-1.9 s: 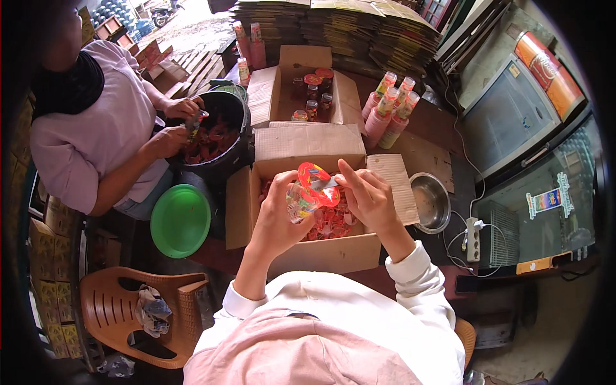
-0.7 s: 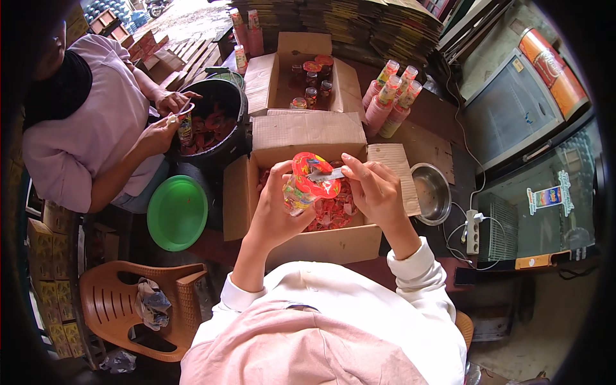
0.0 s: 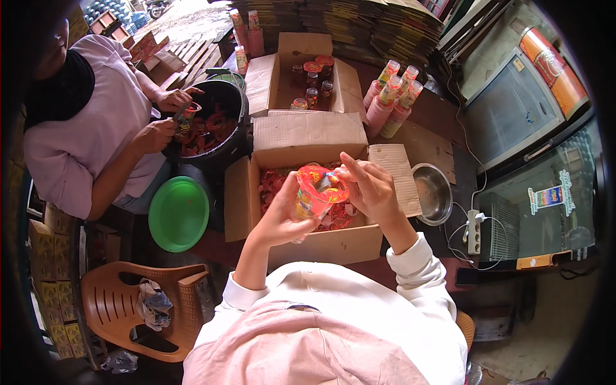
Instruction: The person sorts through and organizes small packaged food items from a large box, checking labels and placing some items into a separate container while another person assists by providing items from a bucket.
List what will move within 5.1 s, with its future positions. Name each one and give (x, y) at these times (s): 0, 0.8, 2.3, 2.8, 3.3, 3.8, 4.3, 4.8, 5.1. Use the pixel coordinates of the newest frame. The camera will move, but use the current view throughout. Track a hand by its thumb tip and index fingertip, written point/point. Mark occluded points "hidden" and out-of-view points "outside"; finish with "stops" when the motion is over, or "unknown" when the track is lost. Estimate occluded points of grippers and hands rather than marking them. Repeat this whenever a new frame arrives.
flat metal cutter blade: (330, 179) (334, 173) (339, 173) (343, 173) (343, 180) (342, 178) (344, 181) (345, 174) (340, 178)
left hand: (318, 218)/(313, 178) (328, 204)/(319, 167) (334, 217)/(329, 174) (331, 223)/(331, 182) (329, 214)/(321, 169) (331, 219)/(325, 170) (332, 220)/(325, 170) (329, 220)/(322, 170) (328, 209)/(321, 172)
right hand: (342, 174)/(343, 151) (350, 171)/(346, 146) (356, 172)/(357, 139) (350, 177)/(367, 124) (362, 179)/(379, 131) (356, 177)/(369, 135) (363, 180)/(378, 132) (355, 181)/(374, 130) (363, 179)/(374, 137)

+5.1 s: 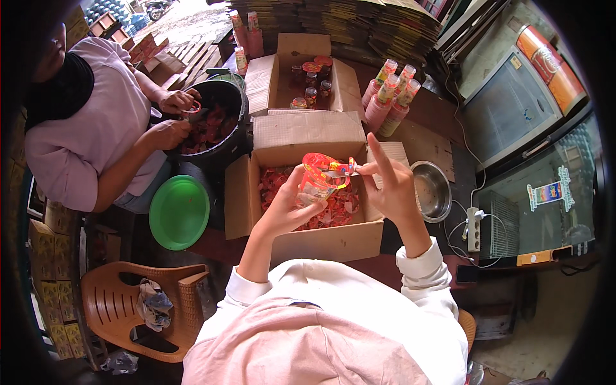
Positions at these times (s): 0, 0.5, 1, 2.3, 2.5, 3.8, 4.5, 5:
clear printed plastic cup with torn red lid: (320, 181) (323, 185) (322, 195) (325, 187) (327, 188) (325, 207) (328, 191) (331, 199)
flat metal cutter blade: (339, 173) (341, 172) (346, 174) (352, 171) (352, 173) (344, 177) (353, 172) (343, 179)
left hand: (327, 204)/(320, 168) (322, 205)/(322, 170) (321, 212)/(325, 173) (334, 211)/(328, 177) (333, 216)/(332, 181) (315, 231)/(347, 211) (331, 216)/(329, 173) (338, 223)/(341, 186)
right hand: (362, 174)/(372, 132) (355, 171)/(353, 142) (353, 173)/(354, 146) (359, 172)/(357, 145) (359, 174)/(357, 148) (353, 179)/(354, 152) (368, 171)/(369, 143) (355, 176)/(360, 148)

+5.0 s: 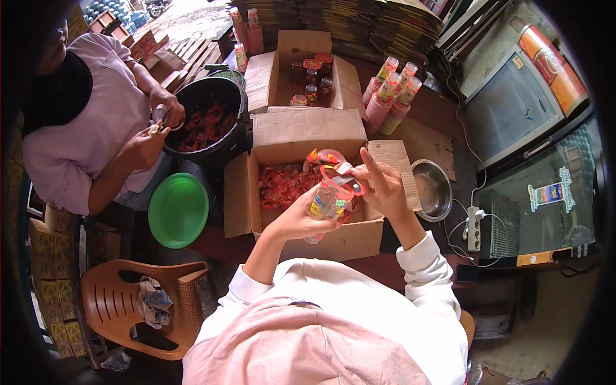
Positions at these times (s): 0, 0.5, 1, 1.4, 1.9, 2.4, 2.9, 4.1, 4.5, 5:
clear printed plastic cup with torn red lid: (331, 198) (328, 199) (316, 179) (317, 177) (221, 132) (204, 126) (203, 124) (333, 97) (389, 131) (378, 144)
flat metal cutter blade: (344, 178) (334, 174) (356, 149) (375, 165) (383, 187) (388, 196) (404, 207) (425, 216) (431, 221) (430, 214)
left hand: (338, 223)/(342, 185) (330, 223)/(341, 205) (323, 201)/(318, 167) (325, 202)/(313, 162) (231, 146)/(212, 134) (196, 134)/(188, 116) (198, 132)/(185, 123) (328, 105)/(316, 95) (384, 130)/(384, 119) (373, 140)/(380, 135)
right hand: (356, 175)/(361, 147) (343, 177)/(353, 143) (355, 162)/(361, 144) (367, 176)/(380, 159) (382, 199)/(393, 182) (386, 207)/(398, 192) (402, 218)/(414, 206) (427, 219)/(432, 216) (431, 219)/(436, 216) (429, 213)/(436, 210)

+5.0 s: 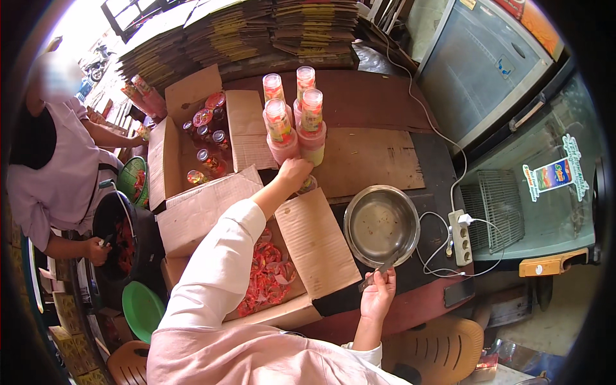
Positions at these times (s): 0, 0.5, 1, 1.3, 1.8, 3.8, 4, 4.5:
flat metal cutter blade: (379, 272) (376, 269) (378, 272) (378, 273) (374, 275) (226, 334) (208, 355) (197, 344)
drink cup with sealed red lid: (221, 141) (221, 141) (221, 141) (221, 138) (215, 148) (190, 358) (195, 360) (194, 351)
left hand: (299, 181)/(306, 170) (284, 180)/(280, 166) (222, 158)/(208, 137) (226, 149)/(222, 131) (220, 151)/(213, 140) (217, 349)/(186, 326) (225, 353)/(194, 326) (223, 351)/(199, 314)
right hand: (377, 273)/(388, 263) (374, 270)/(387, 259) (376, 273)/(389, 261) (377, 272)/(391, 262) (373, 274)/(387, 264) (242, 340)/(233, 329) (217, 354)/(197, 357) (216, 345)/(195, 348)

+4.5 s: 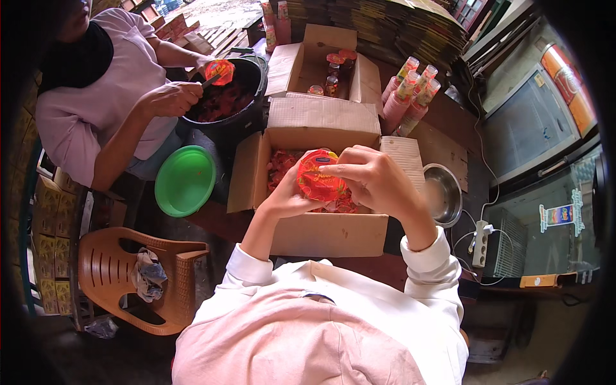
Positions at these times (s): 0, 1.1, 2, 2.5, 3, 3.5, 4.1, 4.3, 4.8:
flat metal cutter blade: (327, 171) hidden hidden hidden hidden (329, 173) (344, 152) (298, 152) (231, 152)
drink cup with sealed red lid: (321, 176) (318, 182) (319, 181) (321, 181) (321, 180) (316, 177) (282, 169) (254, 166) (205, 161)
left hand: (331, 201)/(329, 156) (332, 209)/(329, 164) (333, 206)/(329, 166) (333, 207)/(330, 165) (333, 206)/(330, 165) (327, 202)/(324, 160) (308, 191)/(294, 153) (288, 185)/(267, 150) (255, 174)/(230, 143)
right hand: (346, 179)/(327, 172) (348, 185)/(317, 178) (346, 189)/(325, 177) (347, 187)/(327, 177) (348, 184)/(329, 177) (355, 179)/(338, 172) (355, 157)/(338, 148) (309, 156)/(292, 137) (243, 159)/(230, 147)

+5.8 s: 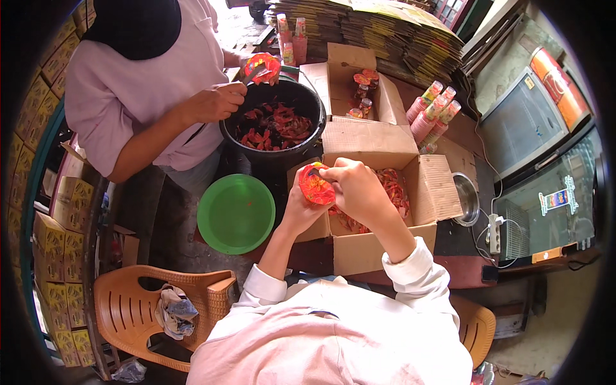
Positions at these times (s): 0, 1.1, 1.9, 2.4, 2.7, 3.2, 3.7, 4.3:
flat metal cutter blade: (318, 172) (321, 168) (326, 174) (329, 177) (343, 172) (380, 211) (389, 220) (425, 226)
drink cup with sealed red lid: (316, 184) (313, 173) (313, 173) (307, 169) (297, 167) (262, 143) (268, 134) (273, 135)
left hand: (336, 200)/(320, 169) (332, 188)/(316, 159) (334, 188)/(316, 157) (325, 182)/(307, 157) (317, 176)/(295, 153) (281, 146)/(259, 134) (281, 143)/(255, 129) (276, 148)/(258, 127)
right hand: (336, 188)/(326, 176) (334, 177)/(324, 169) (331, 172)/(325, 167) (346, 181)/(333, 174) (356, 183)/(343, 168) (385, 221)/(384, 203) (388, 226)/(394, 207) (425, 234)/(429, 217)

